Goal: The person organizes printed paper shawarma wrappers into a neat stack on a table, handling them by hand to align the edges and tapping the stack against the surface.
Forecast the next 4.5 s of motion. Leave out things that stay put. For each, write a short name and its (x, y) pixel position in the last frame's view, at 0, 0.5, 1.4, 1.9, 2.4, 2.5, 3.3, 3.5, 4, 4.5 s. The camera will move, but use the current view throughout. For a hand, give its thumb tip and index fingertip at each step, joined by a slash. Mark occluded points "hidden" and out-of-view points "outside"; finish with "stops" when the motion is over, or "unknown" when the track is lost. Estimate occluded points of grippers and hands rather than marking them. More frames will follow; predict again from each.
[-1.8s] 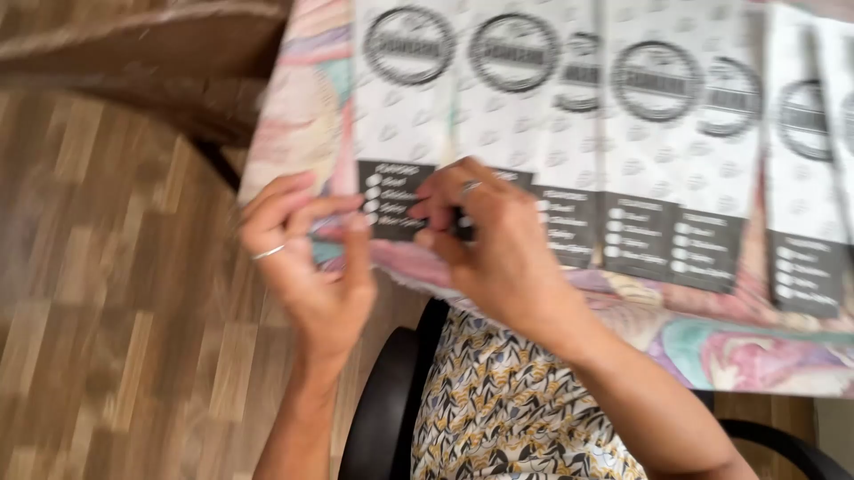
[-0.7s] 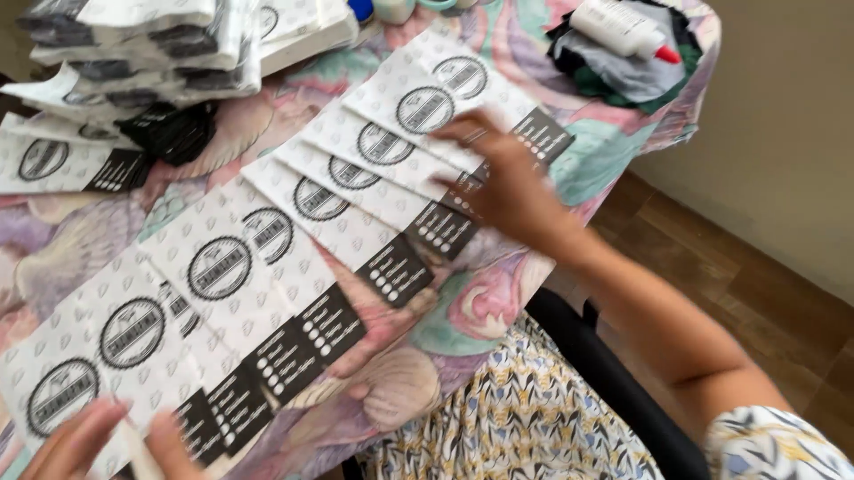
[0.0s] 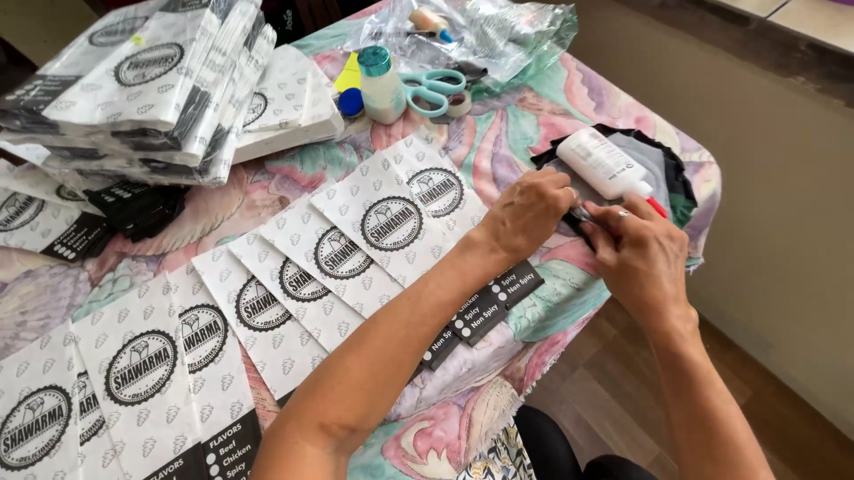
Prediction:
stack of printed shawarma wrappers: (260, 313) (260, 313) (238, 342) (251, 343) (239, 332) (252, 333) (275, 340) (284, 342) (310, 362) (277, 370)
left hand: (555, 198)/(560, 212) (511, 222)/(499, 213) (182, 381)/(112, 357) (195, 384)/(121, 364) (183, 420)/(98, 402) (200, 407)/(117, 391) (187, 412)/(87, 399) (200, 433)/(115, 394) (225, 432)/(142, 399) (223, 425)/(133, 391)
right hand: (586, 225)/(588, 212) (597, 233)/(640, 236) (224, 438)/(243, 348) (219, 394)/(259, 299) (240, 344)/(269, 271) (246, 356)/(289, 293) (283, 346)/(309, 304) (307, 367)/(329, 358) (341, 373)/(361, 321) (241, 409)/(264, 374)

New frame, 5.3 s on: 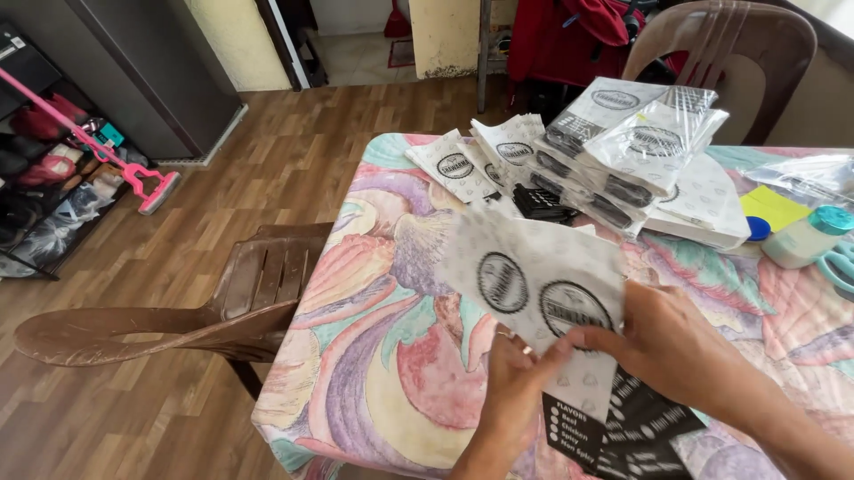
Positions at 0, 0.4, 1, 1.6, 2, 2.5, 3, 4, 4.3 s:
stack of printed shawarma wrappers: (567, 327) (557, 320) (543, 324) (540, 319) (522, 329) (521, 329) (566, 359) (586, 405) (601, 424)
left hand: (565, 341)/(517, 358) (537, 317)/(507, 307) (492, 314)/(483, 325) (509, 318)/(503, 340) (505, 327)/(492, 290) (535, 344)/(510, 295) (477, 369)/(415, 304) (521, 420)/(475, 337) (522, 430)/(481, 344)
right hand: (571, 333)/(628, 338) (572, 351)/(599, 222) (637, 360)/(633, 330) (622, 421)/(678, 336) (668, 437)/(688, 338) (602, 417)/(641, 337) (653, 384)/(668, 341) (727, 415)/(735, 403) (745, 448)/(753, 404)

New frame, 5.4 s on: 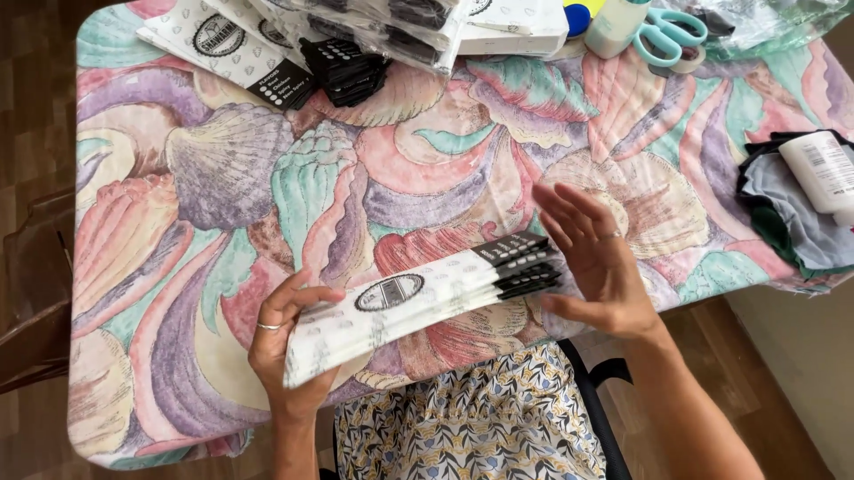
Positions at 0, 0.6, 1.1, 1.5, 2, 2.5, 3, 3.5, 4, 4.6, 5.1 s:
stack of printed shawarma wrappers: (420, 303) (418, 294) (415, 292) (413, 292) (415, 284) (415, 299) (415, 296) (417, 294) stops
left hand: (358, 335)/(304, 274) (358, 317)/(302, 260) (359, 316)/(309, 259) (358, 316)/(308, 259) (361, 310)/(308, 251) (360, 321)/(312, 256) (361, 316)/(312, 254) (361, 320)/(316, 254) (361, 311)/(319, 255) stops
right hand: (544, 301)/(561, 190) (566, 265)/(565, 257) (560, 246)/(561, 233) (552, 250)/(552, 250) (575, 219)/(571, 211) (542, 266)/(555, 208) (575, 235)/(571, 238) (574, 230)/(569, 220) (555, 251)/(552, 239) (553, 259)/(549, 249) (560, 259)/(559, 248)

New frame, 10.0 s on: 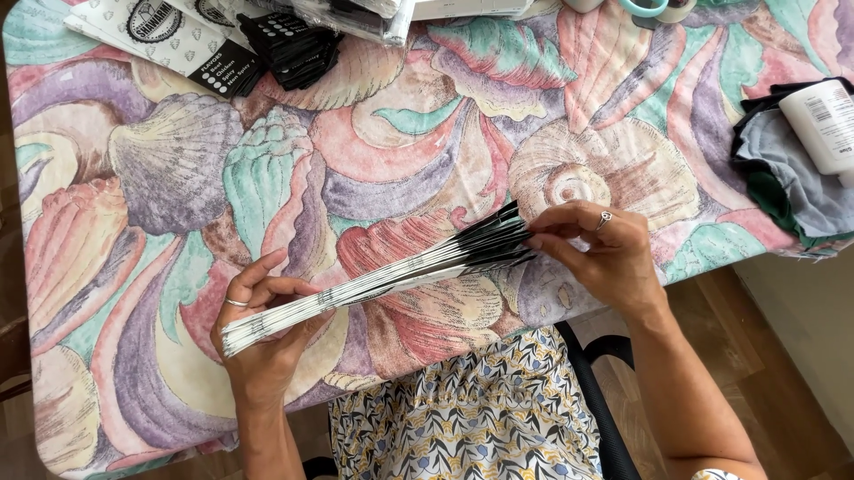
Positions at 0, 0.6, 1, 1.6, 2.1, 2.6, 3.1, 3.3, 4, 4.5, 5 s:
stack of printed shawarma wrappers: (379, 281) (381, 287) (381, 290) (380, 297) (380, 294) (406, 299) (386, 353) (376, 410) (500, 381) (477, 378) (496, 232)
left hand: (328, 307)/(282, 254) (329, 315)/(285, 261) (323, 317)/(275, 269) (328, 313)/(286, 271) (329, 314)/(289, 271) (309, 333)/(265, 277) outside/(638, 446) outside (475, 470)/(502, 324) (494, 395)/(477, 394) (289, 326)/(243, 286)
right hand: (529, 246)/(535, 227) (506, 261)/(509, 237) (524, 304)/(525, 208) (522, 274)/(522, 240) (520, 271)/(525, 250) (583, 290)/(601, 262) (620, 474)/(682, 383) outside (553, 439)/(550, 403) (546, 469)/(508, 354) (708, 188)/(732, 158)

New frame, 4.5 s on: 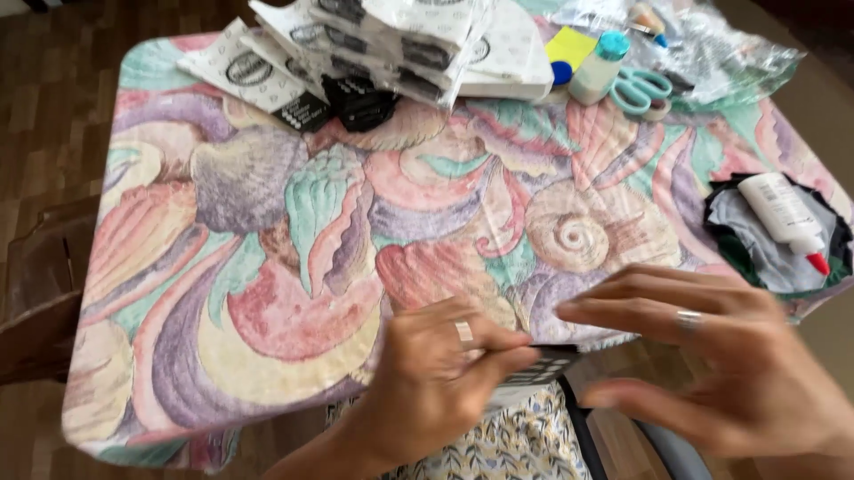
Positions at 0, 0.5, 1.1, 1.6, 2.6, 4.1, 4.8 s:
stack of printed shawarma wrappers: (500, 380) (518, 260) (447, 269) (392, 253) (376, 264) stops
fanned bunch of shawarma wrappers: (299, 75) (299, 75) (299, 75) (299, 75) (284, 62) (255, 132) (259, 125)
left hand: (539, 351)/(526, 348) (352, 306)/(327, 263) (376, 274)/(357, 241) (306, 253)/(257, 189) (282, 95)/(267, 82) (265, 160)/(229, 140) (268, 145)/(207, 119)
right hand: (583, 402)/(554, 313) (694, 224)/(710, 204) (530, 271)/(527, 239) (490, 267)/(483, 226) (353, 110)/(345, 79) (361, 68)/(371, 90) (283, 158)/(276, 151)

